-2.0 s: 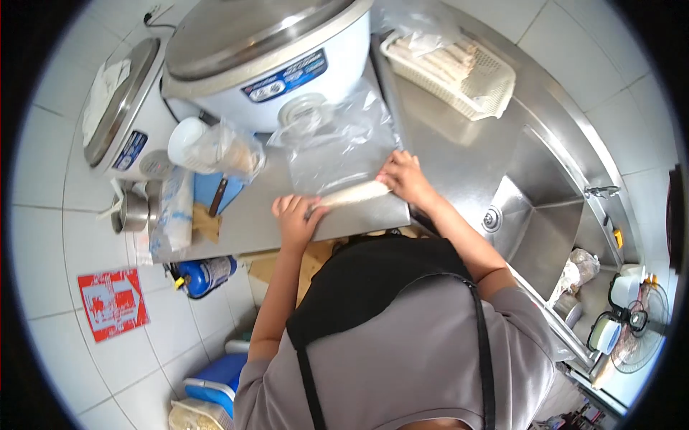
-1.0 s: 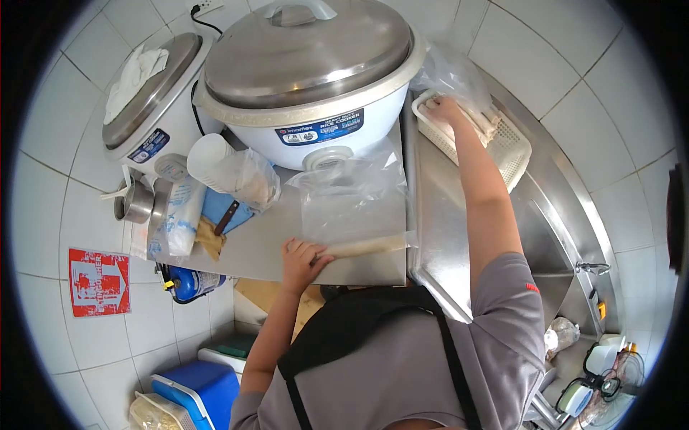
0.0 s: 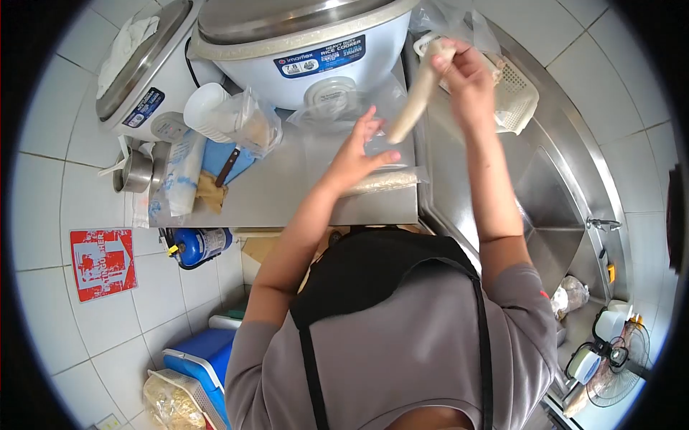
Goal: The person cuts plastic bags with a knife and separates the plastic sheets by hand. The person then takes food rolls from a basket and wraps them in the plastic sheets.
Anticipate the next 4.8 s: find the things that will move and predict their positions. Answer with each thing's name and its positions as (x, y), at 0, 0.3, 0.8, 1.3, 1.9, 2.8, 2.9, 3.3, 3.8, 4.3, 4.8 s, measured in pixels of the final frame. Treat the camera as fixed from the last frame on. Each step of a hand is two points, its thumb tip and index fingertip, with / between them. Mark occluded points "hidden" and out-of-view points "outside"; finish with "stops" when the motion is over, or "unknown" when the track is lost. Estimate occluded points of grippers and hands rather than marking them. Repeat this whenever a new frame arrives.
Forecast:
clear plastic sheet: (361, 140) (361, 140) (359, 141) (358, 144) (369, 153) (365, 158) stops
pale food roll: (379, 182) (379, 182) (369, 185) (368, 186) (355, 194) (372, 191) stops
pale food roll: (419, 94) (371, 156) (368, 171) (369, 176) (353, 183) (370, 179) stops
pale food roll: hidden hidden hidden hidden hidden hidden hidden hidden hidden (461, 47) (413, 118)
left hand: (394, 144)/(384, 120) (348, 174)/(343, 163) (364, 203)/(358, 166) (351, 179)/(344, 163) (357, 152)/(363, 140) outside outside outside/(433, 429) (291, 214)/(294, 212) (328, 186)/(336, 187) (384, 137)/(389, 125)
right hand: (434, 56)/(436, 43) (402, 147)/(406, 123) (387, 193)/(380, 163) (389, 171)/(386, 167) (357, 186)/(355, 179) (421, 151)/(423, 134) (431, 142)/(433, 126) (468, 82)/(468, 75) (467, 83)/(470, 79) (471, 43)/(474, 39) (447, 94)/(435, 78)

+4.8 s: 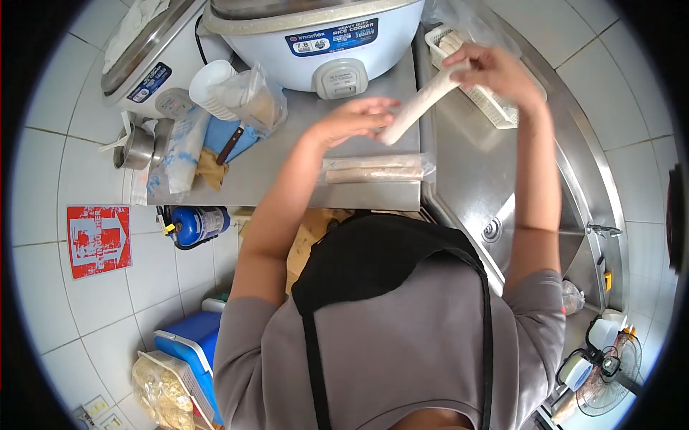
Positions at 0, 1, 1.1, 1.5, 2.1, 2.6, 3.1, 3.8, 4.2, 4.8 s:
clear plastic sheet: (371, 146) (368, 132) (369, 134) (372, 161) (370, 174) (361, 154) (361, 148) (460, 149) (542, 157) (535, 143)
pale food roll: (374, 174) (384, 173) (382, 173) (367, 175) (369, 179) (363, 162) (359, 157) (454, 155) (538, 154) (531, 143)
pale food roll: (372, 162) (383, 160) (381, 161) (368, 165) (369, 173) (362, 151) (359, 147) (460, 148) (543, 154) (536, 141)
pale food roll: (422, 102) (381, 149) (379, 149) (372, 154) (369, 169) (361, 141) (358, 140) (466, 144) (547, 154) (539, 138)
left hand: (391, 120)/(397, 109) (369, 167)/(361, 136) (369, 163)/(362, 128) (346, 159)/(350, 151) (362, 188)/(357, 171) (347, 136)/(340, 133) (352, 148)/(345, 132) (380, 167)/(369, 119) (369, 160)/(362, 128) (350, 163)/(342, 138)
right hand: (457, 80)/(446, 64) (393, 113)/(391, 108) (391, 117)/(390, 113) (397, 177)/(388, 148) (382, 189)/(369, 162) (376, 125)/(382, 126) (370, 161)/(358, 120) (462, 180)/(478, 151) (531, 160)/(548, 154) (543, 126)/(556, 127)

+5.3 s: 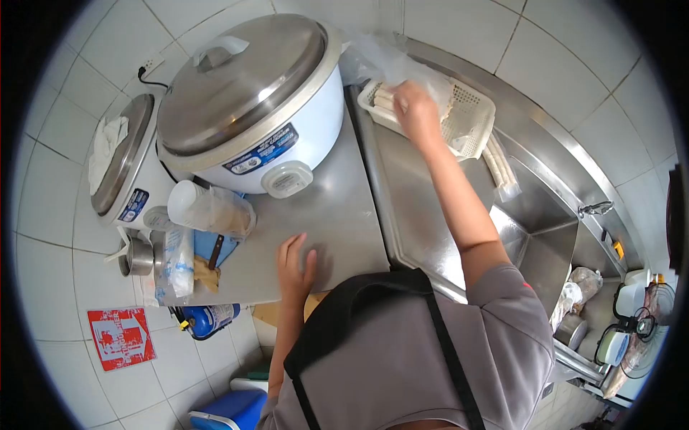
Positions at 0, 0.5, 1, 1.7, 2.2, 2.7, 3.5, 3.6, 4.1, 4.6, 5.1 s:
clear plastic sheet: (396, 73) (333, 219) (329, 226) (331, 220) (332, 220) (324, 218) stops
pale food roll: hidden hidden hidden hidden hidden (412, 69) (415, 80) (409, 102) (318, 251) (326, 259) (336, 254)
left hand: (312, 252)/(303, 234) (298, 217)/(298, 211) (295, 250)/(281, 242) (308, 253)/(300, 244) (306, 224)/(302, 213) (308, 250)/(308, 242) (335, 248)/(337, 242) (348, 242)/(350, 234) (289, 264)/(287, 254) (318, 280)/(312, 273) (328, 267)/(326, 264)
right hand: (397, 105)/(391, 92) (324, 260)/(313, 241) (321, 217)/(320, 188) (320, 212)/(316, 190) (407, 115)/(409, 116) (414, 72)/(418, 54) (422, 63)/(412, 53) (415, 81)/(403, 68) (347, 250)/(336, 236) (352, 260)/(337, 245) (359, 261)/(354, 251)

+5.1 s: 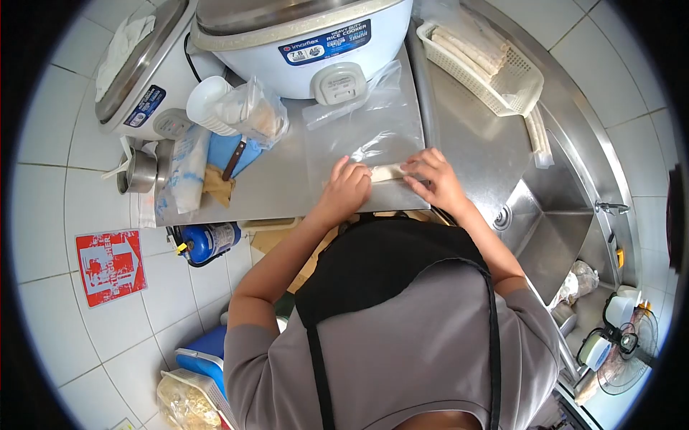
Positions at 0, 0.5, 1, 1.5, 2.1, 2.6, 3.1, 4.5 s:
pale food roll: (382, 172) (370, 166) (372, 167) (367, 170) (369, 168) (375, 170) stops
pale food roll: hidden hidden hidden hidden hidden hidden (465, 51) (370, 157)
left hand: (368, 186)/(367, 182) (373, 187)/(370, 174) (358, 170)/(353, 167) (361, 183)/(359, 167) (349, 167)/(348, 158) (329, 157)/(324, 148) (336, 168)/(336, 163) (344, 169)/(341, 155)
right hand: (409, 182)/(406, 170) (396, 161)/(394, 159) (394, 167)/(394, 164) (385, 175)/(381, 162) (388, 161)/(391, 157) (411, 115)/(413, 106) (485, 65)/(487, 58) (413, 157)/(397, 142)

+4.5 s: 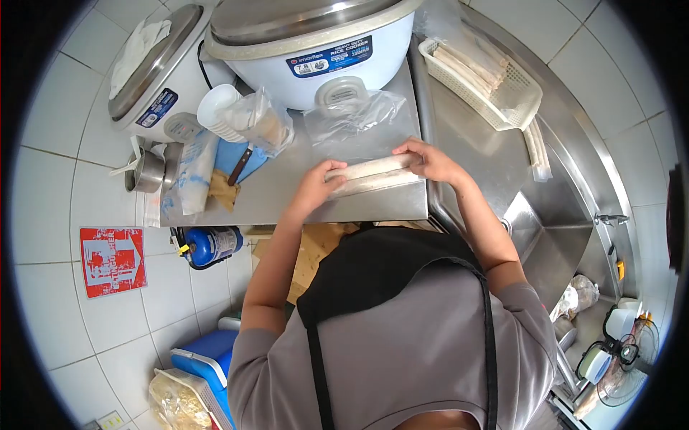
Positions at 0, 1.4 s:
clear plastic sheet: (361, 140) (379, 149)
left hand: (345, 178)/(343, 165) (375, 147)/(374, 128)
right hand: (412, 169)/(396, 154) (375, 182)/(375, 168)

